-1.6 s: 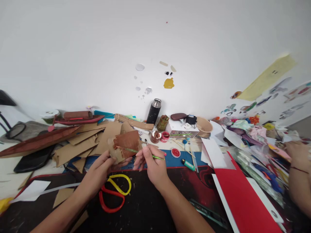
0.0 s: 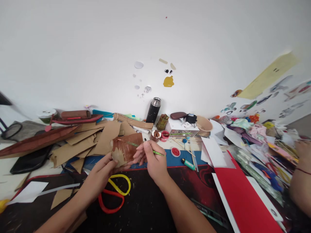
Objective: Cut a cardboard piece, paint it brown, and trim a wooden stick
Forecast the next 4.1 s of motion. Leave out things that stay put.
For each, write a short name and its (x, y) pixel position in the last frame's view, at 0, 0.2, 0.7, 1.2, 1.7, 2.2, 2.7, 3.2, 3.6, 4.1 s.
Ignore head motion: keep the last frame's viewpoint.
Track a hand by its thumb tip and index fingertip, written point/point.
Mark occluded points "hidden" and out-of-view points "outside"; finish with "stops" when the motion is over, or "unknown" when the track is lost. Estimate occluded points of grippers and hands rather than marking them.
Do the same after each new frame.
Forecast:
thin green paintbrush: (146, 150) (145, 148) (144, 149) (140, 150) (138, 151) (140, 150) (144, 148) (150, 146) (151, 146) (154, 144)
left hand: (124, 161)/(125, 156) (124, 162)/(126, 156) (124, 162)/(125, 157) (124, 162)/(124, 158) (124, 162)/(119, 163) (124, 159)/(125, 158) (124, 160)/(125, 157) (125, 160)/(124, 159) (125, 160)/(127, 157) (124, 161)/(121, 163)
right hand: (146, 141)/(138, 150) (147, 141)/(139, 151) (145, 143)/(137, 152) (142, 144)/(135, 154) (142, 144)/(135, 155) (144, 143)/(137, 153) (146, 142)/(139, 151) (155, 141)/(147, 149) (156, 139)/(148, 147) (160, 139)/(151, 147)

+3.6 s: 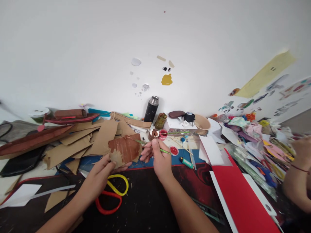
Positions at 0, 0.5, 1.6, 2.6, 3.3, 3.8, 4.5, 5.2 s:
cardboard piece painted brown: (124, 150) (125, 150) (114, 142) (113, 143) (115, 144) (112, 143) (111, 143) (115, 144)
thin green paintbrush: (149, 146) (152, 144) (156, 150) (157, 150) (156, 145) (154, 150) (155, 151) (156, 147)
left hand: (122, 161)/(124, 157) (121, 161)/(118, 163) (105, 153)/(103, 150) (103, 153)/(102, 151) (104, 155)/(100, 152) (101, 155)/(98, 151) (101, 157)/(95, 154) (104, 159)/(99, 157)
right hand: (154, 139)/(146, 147) (158, 139)/(149, 147) (161, 143)/(152, 152) (162, 142)/(154, 151) (163, 138)/(153, 146) (161, 144)/(153, 152) (164, 144)/(155, 152) (166, 141)/(157, 148)

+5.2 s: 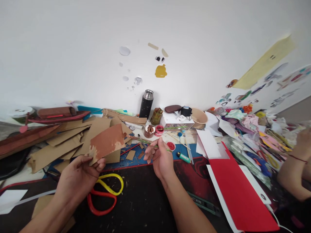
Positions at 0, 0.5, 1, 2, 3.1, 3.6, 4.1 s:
thin green paintbrush: (150, 144) (149, 145) (147, 146) (140, 150) (145, 149) (145, 147) (149, 144)
left hand: (95, 159)/(89, 157) (90, 155)/(85, 154) (91, 154)/(87, 155) (94, 155)/(89, 155) (97, 154)/(96, 150) stops
right hand: (160, 137)/(152, 145) (160, 139)/(153, 147) (157, 140)/(148, 149) (152, 142)/(143, 151) (154, 141)/(145, 150) (157, 139)/(148, 148) (159, 139)/(149, 147)

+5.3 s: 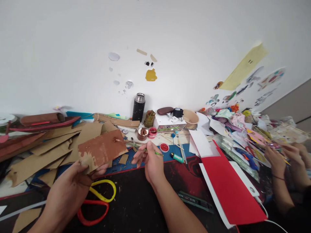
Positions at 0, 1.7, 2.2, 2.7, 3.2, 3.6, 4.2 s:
cardboard piece painted brown: (102, 150) hidden hidden (111, 154) (102, 148) (97, 145) (97, 145)
thin green paintbrush: (139, 148) (147, 147) (150, 146) (147, 147) (152, 146) (144, 150) (146, 148)
right hand: (152, 138)/(142, 147) (159, 139)/(148, 146) (159, 140)/(150, 147) (156, 141)/(147, 148) (161, 140)/(152, 147) (153, 143)/(144, 152) (154, 142)/(146, 151)

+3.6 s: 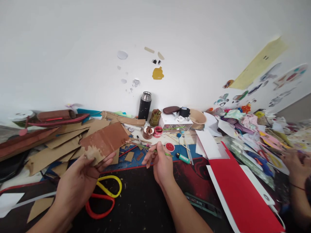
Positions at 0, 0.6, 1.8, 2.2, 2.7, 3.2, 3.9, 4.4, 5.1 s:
thin green paintbrush: (150, 148) (151, 146) (150, 147) (152, 147) (155, 145) (148, 151) (149, 150) (150, 149) (154, 147)
left hand: (96, 155)/(94, 153) (95, 157)/(88, 160) (93, 158)/(87, 157) (94, 157)/(87, 158) (94, 158)/(88, 160) unknown
right hand: (159, 141)/(149, 150) (160, 140)/(152, 149) (166, 138)/(154, 148) (166, 138)/(156, 147) (167, 138)/(158, 146) (162, 140)/(151, 149) (162, 139)/(153, 149) (162, 139)/(154, 149) (165, 138)/(156, 147)

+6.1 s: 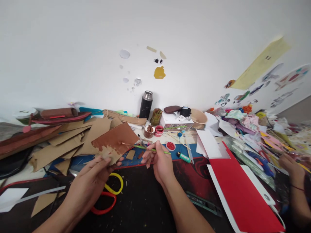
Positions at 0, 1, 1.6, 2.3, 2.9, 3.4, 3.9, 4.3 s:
cardboard piece painted brown: (115, 142) (111, 139) (109, 137) (109, 136) (110, 139) (110, 141) (107, 136) (107, 137)
thin green paintbrush: (146, 148) (141, 152) (136, 155) (141, 151) (144, 150) (145, 148) (142, 153) (142, 151)
left hand: (111, 157)/(109, 159) (114, 157)/(112, 159) (109, 154)/(108, 157) (109, 154)/(109, 155) (110, 157)/(107, 158) (110, 156)/(106, 158) (106, 155)/(104, 155) (106, 154)/(105, 155)
right hand: (156, 141)/(145, 151) (148, 146)/(139, 156) (145, 149)/(136, 158) (155, 141)/(143, 152) (158, 139)/(147, 149) stops

